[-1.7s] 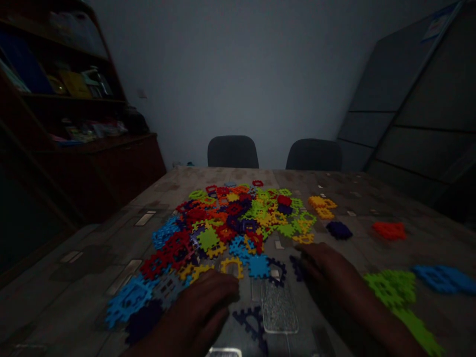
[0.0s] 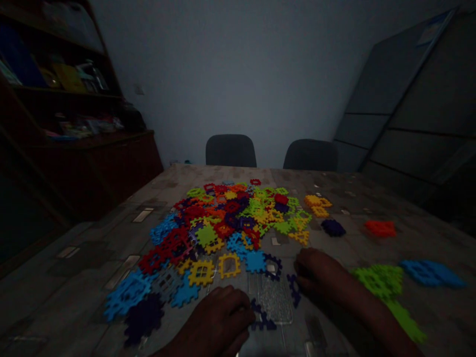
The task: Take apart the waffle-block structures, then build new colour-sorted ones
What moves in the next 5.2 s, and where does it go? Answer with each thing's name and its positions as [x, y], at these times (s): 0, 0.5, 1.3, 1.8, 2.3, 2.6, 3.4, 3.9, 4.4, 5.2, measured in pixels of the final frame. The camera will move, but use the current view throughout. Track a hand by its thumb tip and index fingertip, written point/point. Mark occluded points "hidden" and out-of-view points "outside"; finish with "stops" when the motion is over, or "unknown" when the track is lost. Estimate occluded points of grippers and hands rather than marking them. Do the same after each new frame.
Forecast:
dark purple triangle block: [295, 289] [293, 287] [265, 299] [268, 319] [288, 304] [294, 302] stops
dark purple triangle block: [260, 316] [256, 318] [250, 315] [266, 322] [288, 306] [294, 303] stops
dark purple solid square block: [144, 317] [144, 317] [144, 317] [146, 317] [219, 325] [239, 318] stops
small dark purple solid block: hidden hidden hidden hidden hidden hidden hidden hidden [198, 232] [228, 270]
left hand: [239, 326]/[251, 324] [213, 276]/[229, 272] [161, 248]/[170, 238] [139, 335]/[151, 299] [218, 339]/[235, 309] [215, 341]/[241, 301] [240, 291]/[255, 285] [183, 231]/[194, 227] [196, 237]/[191, 235] [210, 269]/[219, 270]
right hand: [303, 279]/[302, 279] [306, 280]/[303, 281] [265, 315]/[257, 298] [286, 333]/[263, 315] [309, 309]/[288, 301] [314, 310]/[293, 298] [284, 273]/[273, 275] [287, 273]/[272, 269] [285, 275]/[277, 277] [290, 278]/[279, 274]

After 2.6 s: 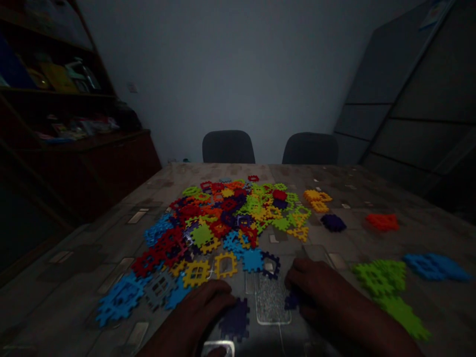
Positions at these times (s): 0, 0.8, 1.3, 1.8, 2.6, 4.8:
dark purple triangle block: [292, 300] [291, 303] [291, 303] [291, 303] [291, 303] [350, 250]
dark purple triangle block: [292, 302] [291, 303] [291, 303] [291, 303] [291, 303] [352, 249]
dark purple solid square block: [235, 319] [235, 319] [235, 319] [235, 319] [235, 319] [275, 263]
small dark purple solid block: hidden hidden hidden [192, 232] [219, 272] [278, 260]
left hand: [211, 343]/[236, 303] [237, 292]/[252, 285] [176, 232]/[189, 227] [191, 237]/[186, 235] [203, 271]/[213, 272] [267, 277]/[276, 235]
right hand: [313, 309]/[292, 296] [283, 271]/[272, 273] [286, 271]/[270, 267] [284, 274]/[276, 276] [289, 276]/[277, 272] [361, 256]/[339, 226]

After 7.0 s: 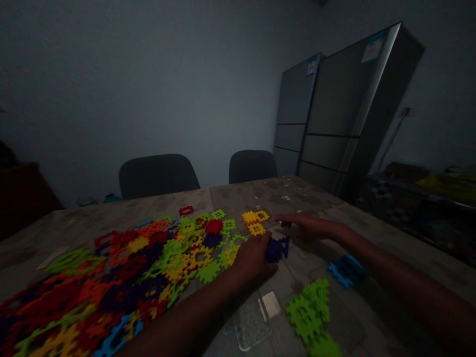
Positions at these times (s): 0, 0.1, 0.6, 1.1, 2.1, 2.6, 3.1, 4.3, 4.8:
left hand: [274, 268]/[272, 234] [273, 268]/[271, 233] [238, 279]/[248, 248] [229, 289]/[241, 261] outside/[157, 323] outside/[96, 345] outside outside outside
right hand: [294, 234]/[276, 222] [298, 226]/[283, 215] [298, 225]/[297, 221] [300, 229]/[300, 225] [259, 241]/[263, 243] [256, 243]/[262, 247] outside outside outside

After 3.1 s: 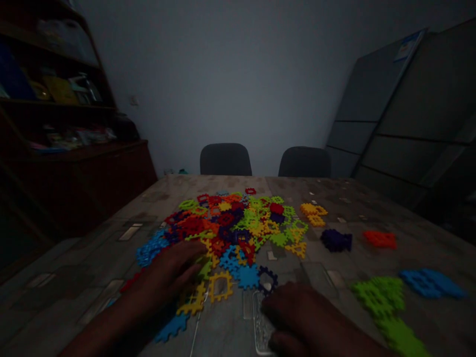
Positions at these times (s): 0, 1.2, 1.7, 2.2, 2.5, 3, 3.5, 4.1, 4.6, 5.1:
light blue solid pentagon block: [247, 277] [247, 277] [247, 277] [247, 277] [246, 284] [251, 291] [253, 291] [252, 293] [260, 283] [258, 321]
yellow arch frame block: [220, 286] [220, 286] [220, 286] [220, 286] [224, 286] [223, 294] [221, 305] [218, 316] stops
left hand: [202, 262]/[209, 252] [190, 310]/[211, 297] [192, 300]/[205, 287] [182, 272]/[191, 269] [211, 307]/[229, 286] [212, 310]/[230, 297] [209, 318]/[233, 281] [191, 269]/[203, 259] [211, 281]/[223, 281] [235, 267]/[238, 248]
right hand: [281, 338]/[270, 323] [267, 315]/[248, 289] [268, 300]/[251, 288] [269, 289]/[256, 275] [264, 301]/[253, 295] [266, 296]/[262, 296] [271, 285]/[261, 282] [263, 305]/[251, 280] [264, 289]/[253, 270] [275, 298]/[259, 281]

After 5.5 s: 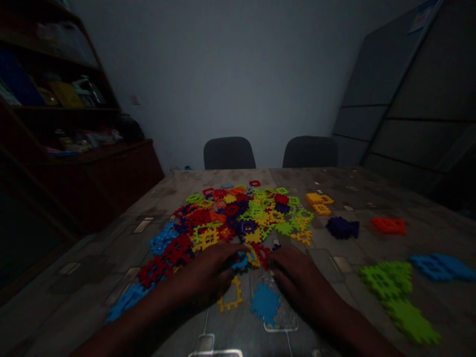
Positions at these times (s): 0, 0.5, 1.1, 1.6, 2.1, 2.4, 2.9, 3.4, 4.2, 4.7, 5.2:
dark purple pentagon ring block: [275, 259] [281, 249] [281, 249] [281, 249] [288, 242] [297, 241] stops
light blue solid pentagon block: [266, 302] [266, 302] [267, 299] [274, 298] stops
light blue arch frame block: [239, 262] [243, 305] [244, 308] [253, 331] [256, 339] stops
light blue arch frame block: hidden [238, 260] [238, 260] [238, 260] [241, 261] [244, 260] [258, 333] [264, 335] [261, 336] [256, 337] [256, 337]
light blue square frame block: hidden hidden hidden hidden hidden [246, 255] [246, 255] [246, 255] [246, 255] [249, 255] [248, 268]
yellow pentagon ring block: [253, 256] [255, 255] [255, 255] [255, 255] [255, 255] [265, 247] [270, 246] stops
left hand: [224, 271]/[245, 251] [235, 302]/[248, 309] [244, 334]/[252, 282] [248, 330]/[257, 291] [236, 280]/[242, 250] [237, 279]/[246, 244] [256, 351]/[285, 314] outside/[269, 296] outside/[267, 307] [248, 269]/[249, 245] [240, 278]/[258, 250]
right hand: [277, 272]/[265, 267] [276, 272]/[264, 265] [273, 327]/[259, 275] [280, 286]/[268, 269] [279, 272]/[262, 260] [275, 273]/[261, 261] [279, 271]/[268, 266] [283, 269]/[270, 264] [282, 270]/[271, 267] [283, 266]/[271, 261] [286, 268]/[273, 261]

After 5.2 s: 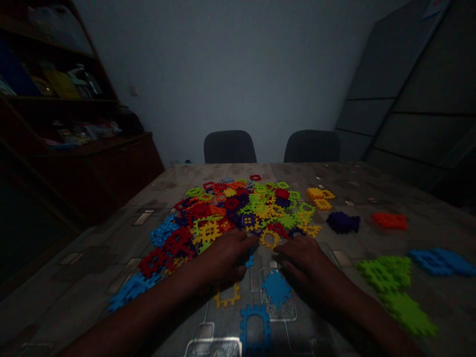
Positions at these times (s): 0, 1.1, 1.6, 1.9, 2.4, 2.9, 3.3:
light blue square frame block: [248, 261] [263, 326] [256, 323] stops
yellow four-pane window block: [197, 279] [197, 279] [197, 279] [204, 265] [213, 246] stops
light blue solid block: hidden hidden hidden hidden [195, 254] [199, 255] [273, 276]
left hand: [240, 269]/[259, 243] [254, 332]/[270, 309] [175, 300]/[200, 272] unknown
right hand: [286, 261]/[273, 254] [288, 261]/[275, 258] [283, 265]/[273, 262] [283, 264]/[272, 261] [282, 265]/[273, 262] [286, 262]/[273, 257] [302, 242]/[291, 236]

